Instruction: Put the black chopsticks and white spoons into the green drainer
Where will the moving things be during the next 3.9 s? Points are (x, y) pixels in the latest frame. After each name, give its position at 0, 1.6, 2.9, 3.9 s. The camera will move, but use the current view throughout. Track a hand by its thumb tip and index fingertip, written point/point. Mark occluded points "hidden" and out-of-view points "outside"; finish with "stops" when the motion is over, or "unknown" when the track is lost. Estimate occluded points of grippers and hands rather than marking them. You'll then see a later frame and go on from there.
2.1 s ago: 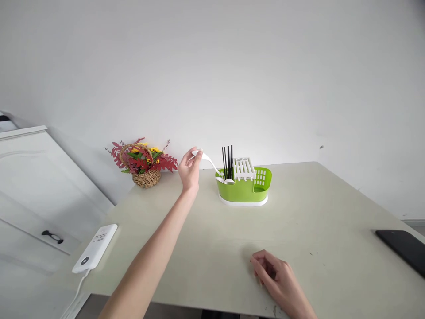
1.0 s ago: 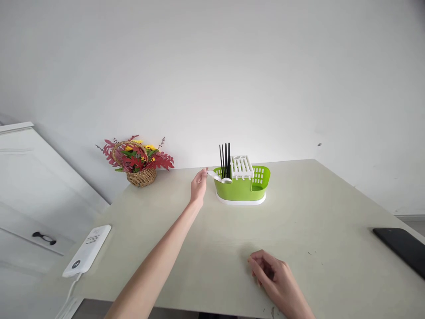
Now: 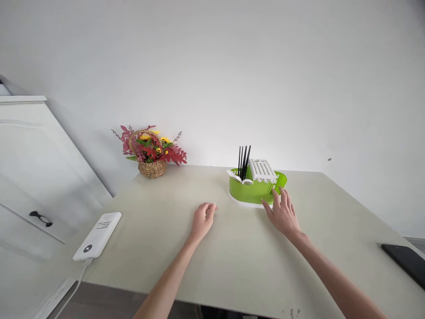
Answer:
green drainer: (256, 188) (295, 179) stops
left hand: (216, 204)/(218, 211) (219, 207)/(220, 215) (202, 258)/(202, 235) (202, 256)/(202, 234)
right hand: (266, 201)/(272, 189) (298, 221)/(305, 207) (301, 261)/(301, 235) (301, 263)/(301, 236)

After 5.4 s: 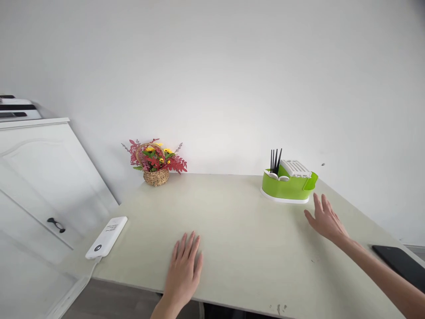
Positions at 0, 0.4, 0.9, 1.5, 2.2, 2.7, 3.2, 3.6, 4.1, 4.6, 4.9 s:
green drainer: (288, 183) (289, 185) (287, 185) (277, 186) (259, 189) (247, 193) (242, 198) (242, 200) stops
bunch of black chopsticks: (275, 161) (275, 161) (275, 161) (275, 161) (275, 161) (275, 161) (275, 161) (275, 161) (275, 161) (240, 174) (226, 179)
left hand: (201, 257)/(201, 235) (201, 258)/(201, 235) (202, 256)/(201, 233) (202, 256)/(202, 233) (202, 256)/(202, 234) (202, 256)/(202, 233) (201, 257)/(202, 234) (201, 257)/(202, 235) (195, 205)/(194, 202) unknown
right hand: (305, 208)/(315, 194) (297, 200)/(306, 189) (294, 207)/(305, 190) (284, 209)/(292, 190) (270, 213)/(273, 196) (260, 220)/(259, 203) (258, 225)/(251, 206) (260, 229)/(251, 210) (268, 237)/(260, 221) (278, 238)/(274, 233) (278, 238)/(274, 234)

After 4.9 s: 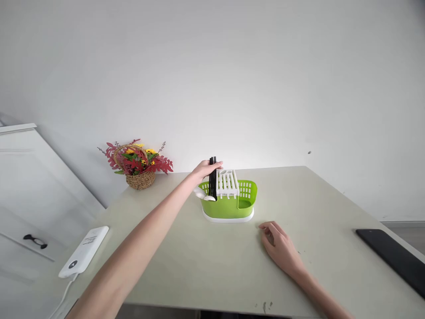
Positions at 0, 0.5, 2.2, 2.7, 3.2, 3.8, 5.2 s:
bunch of black chopsticks: (212, 178) (210, 179) (140, 229) (142, 230) (145, 234) (148, 235) (147, 238)
left hand: (224, 163)/(221, 167) (216, 157)/(218, 165) (153, 189)/(154, 191) (156, 194)/(157, 197) (161, 200)/(160, 202) (162, 203)/(162, 203) (166, 203)/(165, 200)

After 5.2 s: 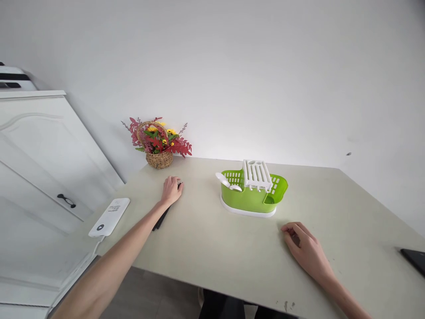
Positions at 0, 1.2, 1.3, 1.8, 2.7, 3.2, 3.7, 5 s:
green drainer: (252, 191) (252, 191) (252, 191) (252, 191) (252, 191) (252, 191) (252, 191) (242, 182)
bunch of white spoons: (228, 183) (233, 181) (233, 181) (233, 173) (184, 199) (180, 208) (182, 209) (183, 205)
left hand: (182, 183)/(181, 180) (244, 186)/(238, 184) (244, 186)/(238, 184) (241, 164)/(234, 166) (200, 180)/(185, 185) (198, 188)/(186, 192) (197, 188)/(191, 194) (252, 176)/(255, 166)

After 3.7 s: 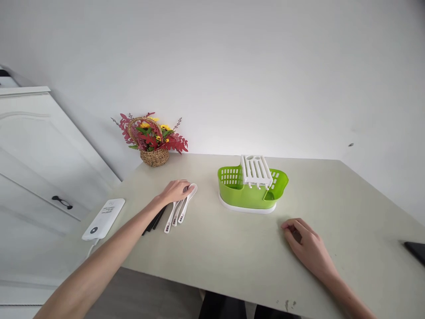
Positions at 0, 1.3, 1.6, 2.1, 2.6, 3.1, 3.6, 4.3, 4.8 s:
green drainer: (251, 187) (241, 179) (206, 165) (188, 164) stops
left hand: (194, 187)/(187, 193) (250, 173)/(253, 162) (206, 157)/(209, 147) (202, 159)/(203, 149) (234, 215)/(229, 229) (221, 232)/(215, 248) (223, 230)/(216, 245) (219, 224)/(213, 240) (217, 229)/(211, 245)

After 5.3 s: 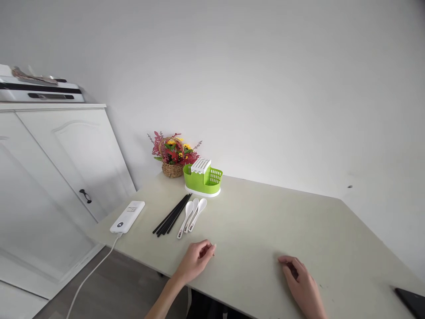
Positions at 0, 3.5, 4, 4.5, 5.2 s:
bunch of black chopsticks: (172, 216) (170, 199) (228, 228) (235, 232) (241, 236)
left hand: (217, 246)/(212, 260) (163, 214)/(163, 213) (214, 239)/(214, 239) (223, 245)/(223, 238) (233, 251)/(233, 243)

